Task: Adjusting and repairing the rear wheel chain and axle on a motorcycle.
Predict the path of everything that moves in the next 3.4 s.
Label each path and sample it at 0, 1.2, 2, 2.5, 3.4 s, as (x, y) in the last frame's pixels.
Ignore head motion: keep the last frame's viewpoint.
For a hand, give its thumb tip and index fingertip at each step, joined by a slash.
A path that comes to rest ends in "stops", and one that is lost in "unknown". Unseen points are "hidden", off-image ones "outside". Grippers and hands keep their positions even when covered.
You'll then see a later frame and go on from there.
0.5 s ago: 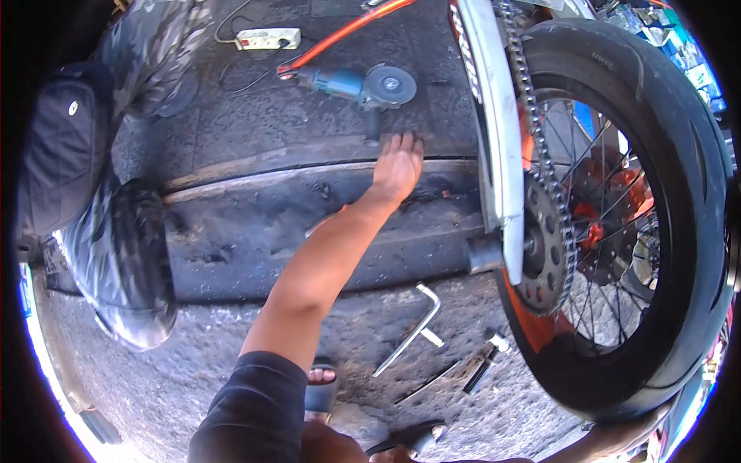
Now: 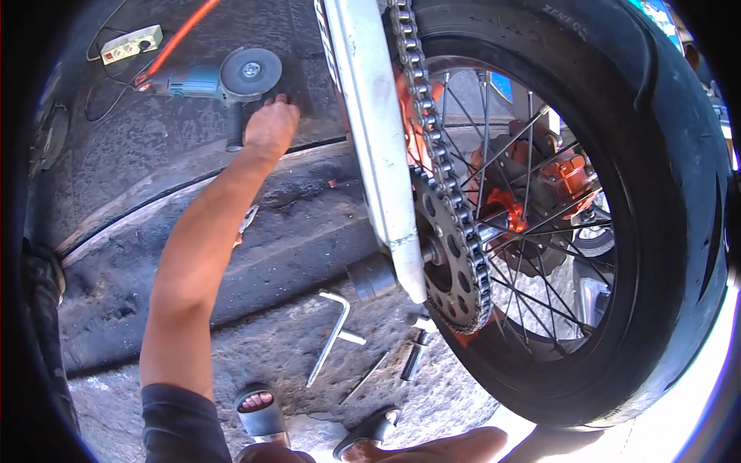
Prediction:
small dark metal axle nut: hidden (274, 104) (306, 299) (311, 323) (344, 349)
left hand: (286, 116)/(285, 113) (282, 122)/(283, 112) (306, 301)/(296, 297) (320, 331)/(313, 327) (339, 338)/(344, 340)
right hand: (602, 391)/(616, 379) (607, 388)/(619, 375) (611, 395)/(623, 374) (467, 429)/(477, 408) (348, 351)/(346, 345)

